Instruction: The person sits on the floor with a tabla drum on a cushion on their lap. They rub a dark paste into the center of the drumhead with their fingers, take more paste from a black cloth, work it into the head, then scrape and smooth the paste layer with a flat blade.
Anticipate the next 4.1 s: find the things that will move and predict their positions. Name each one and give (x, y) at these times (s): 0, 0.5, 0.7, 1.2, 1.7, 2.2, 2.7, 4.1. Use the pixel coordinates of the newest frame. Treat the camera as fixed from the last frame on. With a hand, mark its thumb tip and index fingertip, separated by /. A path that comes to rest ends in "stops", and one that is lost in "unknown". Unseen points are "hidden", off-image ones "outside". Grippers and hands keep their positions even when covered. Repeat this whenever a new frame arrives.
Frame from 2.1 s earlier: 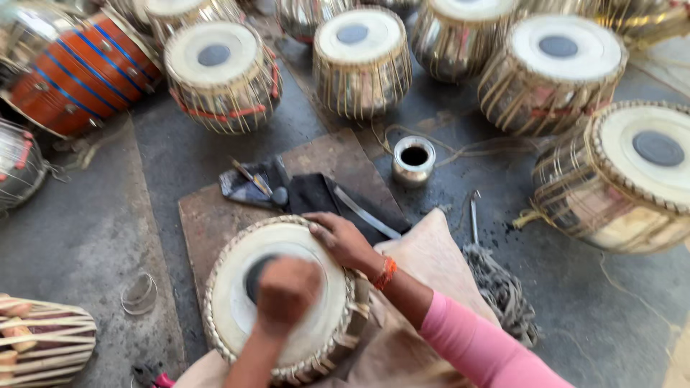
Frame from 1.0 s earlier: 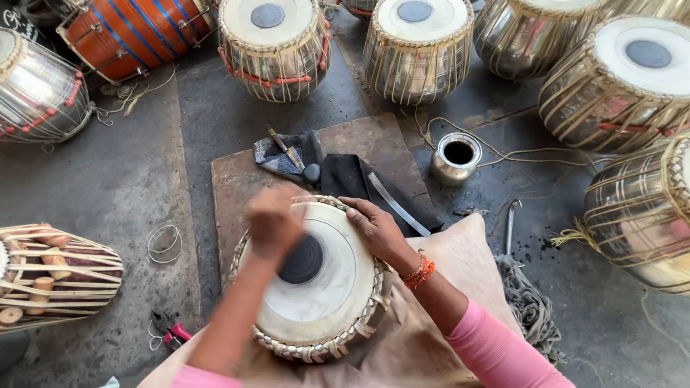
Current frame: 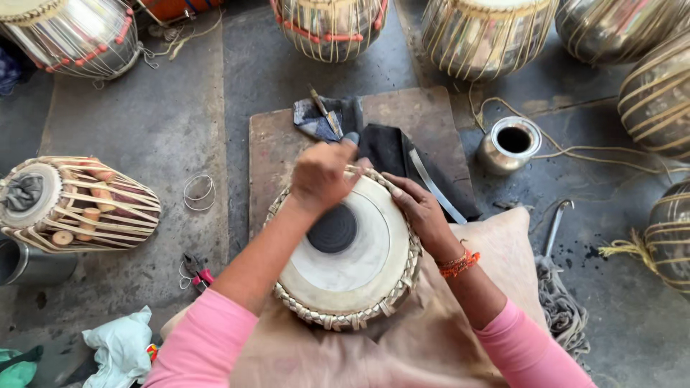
left hand: (353, 166)/(351, 166) (362, 184)/(360, 183) (358, 184)/(356, 183) (352, 173)/(351, 172) (359, 183)/(357, 181) (337, 173)/(335, 173) (326, 183)/(326, 182) (327, 187)/(325, 179)

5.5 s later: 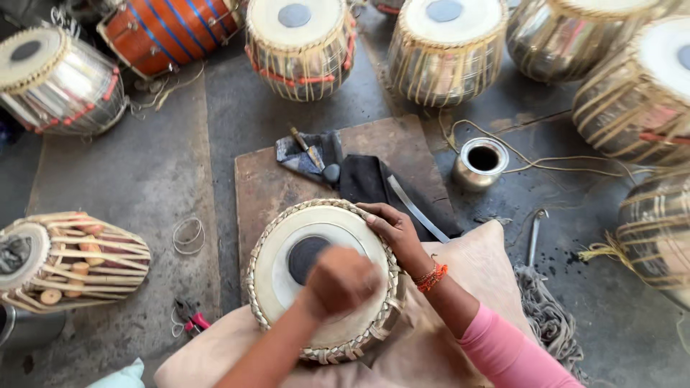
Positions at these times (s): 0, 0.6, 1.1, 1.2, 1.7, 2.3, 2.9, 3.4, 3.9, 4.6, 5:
tabla drum with braided rim and black center: (322, 277) (330, 272) (338, 277) (341, 280) (338, 277) (336, 278) (339, 276) (335, 283) (332, 279) (336, 277) (341, 279)
left hand: (337, 237)/(333, 237) (287, 220)/(286, 199) (296, 224)/(303, 209) (298, 223)/(306, 209) (294, 225)/(303, 212) (292, 226)/(300, 211) (292, 225)/(297, 210) (288, 228)/(294, 213) stops
right hand: (367, 215)/(354, 203) (317, 242)/(323, 238) (307, 314)/(312, 304) (307, 251)/(313, 243) (309, 322)/(313, 309) (321, 320)/(321, 303) (319, 312)/(322, 296) (308, 256)/(317, 245) (312, 319)/(312, 309) (312, 303)/(316, 293) (313, 260)/(319, 252)

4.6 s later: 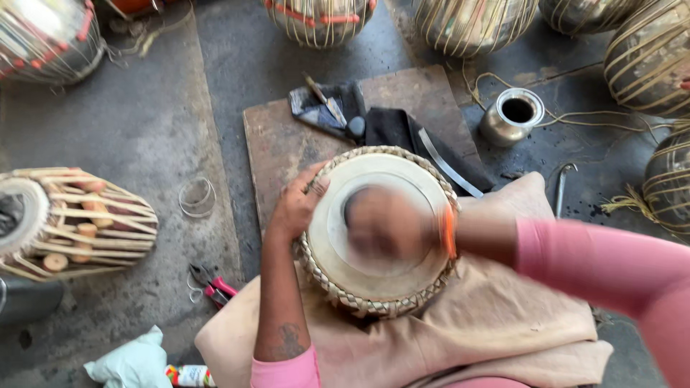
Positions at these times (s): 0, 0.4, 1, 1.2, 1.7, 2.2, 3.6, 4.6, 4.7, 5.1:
left hand: (327, 179)/(327, 164) (329, 180)/(325, 163) (328, 179)/(324, 161) (328, 180)/(327, 165) (324, 177)/(326, 165) (308, 170)/(326, 169) (339, 148)/(341, 140) (340, 160)/(357, 158) (343, 161)/(359, 161) (336, 159)/(344, 152)
right hand: (361, 254)/(365, 244) (360, 210)/(366, 200) (352, 211)/(358, 201) (357, 275)/(360, 262) (331, 222)/(337, 210) (328, 250)/(318, 244) (337, 202)/(340, 196) (343, 264)/(346, 257) (342, 264)/(344, 257) (368, 131)/(372, 142)

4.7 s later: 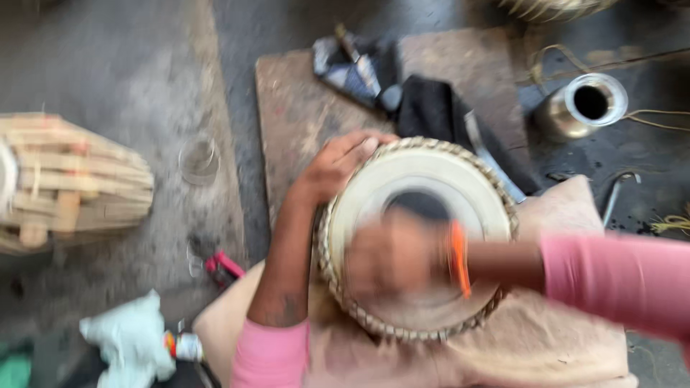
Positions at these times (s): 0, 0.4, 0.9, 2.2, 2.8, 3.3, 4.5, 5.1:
tabla drum with braided rim and black center: (416, 237) (415, 227) (413, 227) (406, 224) (413, 226) (415, 227) (426, 199) (427, 198)
smooth black polishing stone: hidden hidden (499, 159) (497, 162) (500, 161) (502, 159) (518, 141) (522, 140)
left hand: (376, 146)/(393, 147) (366, 142)/(377, 133) (452, 334)/(408, 260) (439, 299)/(398, 245) (446, 271)/(393, 225) (474, 254)/(433, 201) (449, 259)/(405, 211) (460, 243)/(410, 190)
right hand: (363, 274)/(365, 263) (414, 115)/(415, 127) (528, 110)/(509, 134) (527, 112)/(507, 136) (525, 114)/(509, 137) (524, 114)/(510, 137) (538, 104)/(522, 127) (540, 104)/(524, 123)

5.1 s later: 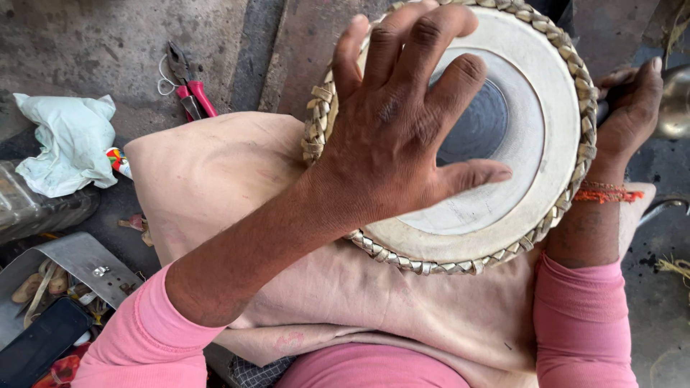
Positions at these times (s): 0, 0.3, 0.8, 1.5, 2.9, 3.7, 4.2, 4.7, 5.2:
tabla drum with braided rim and black center: (453, 133) (453, 133) (480, 123) (445, 136) (451, 148) (447, 141) stops
smooth black polishing stone: (603, 109) (604, 109) (591, 104) (556, 92) hidden hidden hidden hidden hidden
left hand: (491, 179)/(470, 78) (504, 197)/(479, 92) (508, 217)/(503, 86) (462, 270)/(465, 161) (416, 1)/(453, 2) (431, 2)/outside (426, 3)/outside (424, 3)/outside (417, 1)/outside
right hand: (660, 69)/(621, 88) (664, 68)/(624, 84) (688, 80)/(649, 90) (583, 21)/(570, 63) (405, 73)/(410, 62) (398, 186)/(402, 170) (437, 146)/(446, 132) (447, 133)/(459, 119) (370, 182)/(376, 164)

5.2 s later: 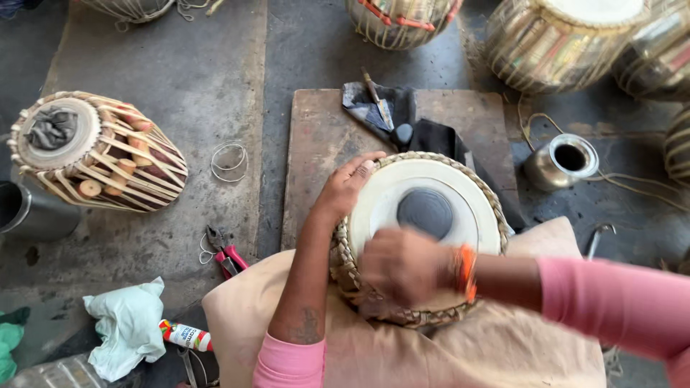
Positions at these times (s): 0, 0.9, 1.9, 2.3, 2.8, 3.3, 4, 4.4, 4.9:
left hand: (371, 165)/(385, 158) (375, 157)/(389, 152) (359, 154)/(382, 156) (355, 154)/(379, 156) (362, 165)/(362, 161) (372, 176)/(361, 155) (363, 174)/(368, 165) stops
right hand: (381, 274)/(380, 262) (384, 231)/(387, 219) (378, 261)/(380, 249) (364, 263)/(368, 246) (378, 192)/(388, 184) (395, 268)/(402, 254) (394, 244)/(410, 234) (390, 230)/(406, 223) (383, 300)/(391, 283)

